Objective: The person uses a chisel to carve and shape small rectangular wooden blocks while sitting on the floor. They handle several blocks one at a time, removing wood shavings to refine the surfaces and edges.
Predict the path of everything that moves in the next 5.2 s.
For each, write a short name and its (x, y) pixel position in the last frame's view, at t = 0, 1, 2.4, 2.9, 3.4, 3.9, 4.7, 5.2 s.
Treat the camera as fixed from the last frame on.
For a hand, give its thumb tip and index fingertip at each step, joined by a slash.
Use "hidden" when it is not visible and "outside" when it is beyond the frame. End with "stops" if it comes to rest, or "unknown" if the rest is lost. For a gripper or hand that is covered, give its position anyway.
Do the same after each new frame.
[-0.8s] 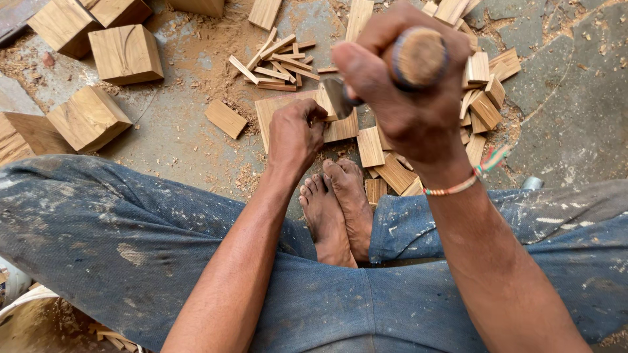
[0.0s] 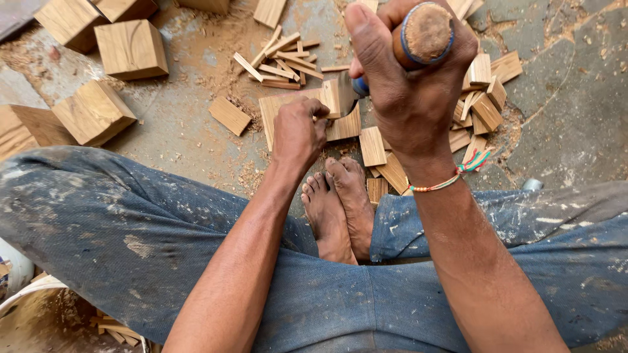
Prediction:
wooden-handled chisel: (389, 65) (365, 66) (393, 76) (390, 67) (390, 86) (427, 111) (414, 109) (475, 126)
small thin wooden block: (329, 99) (317, 94) (321, 95) (317, 99) (314, 111) (319, 112) (320, 105) (293, 83)
left hand: (318, 118)/(325, 111) (311, 113)/(315, 104) (317, 115)/(317, 111) (314, 116)/(315, 111) (313, 122)/(315, 115) (318, 117)/(318, 110) (315, 112)/(314, 106) (301, 89)/(300, 91)
right hand: (356, 19)/(373, 45) (336, 17)/(357, 52) (344, 31)/(362, 62) (344, 31)/(359, 61) (375, 56)/(389, 79) (430, 62)/(437, 93) (410, 68)/(414, 95) (495, 82)/(498, 111)

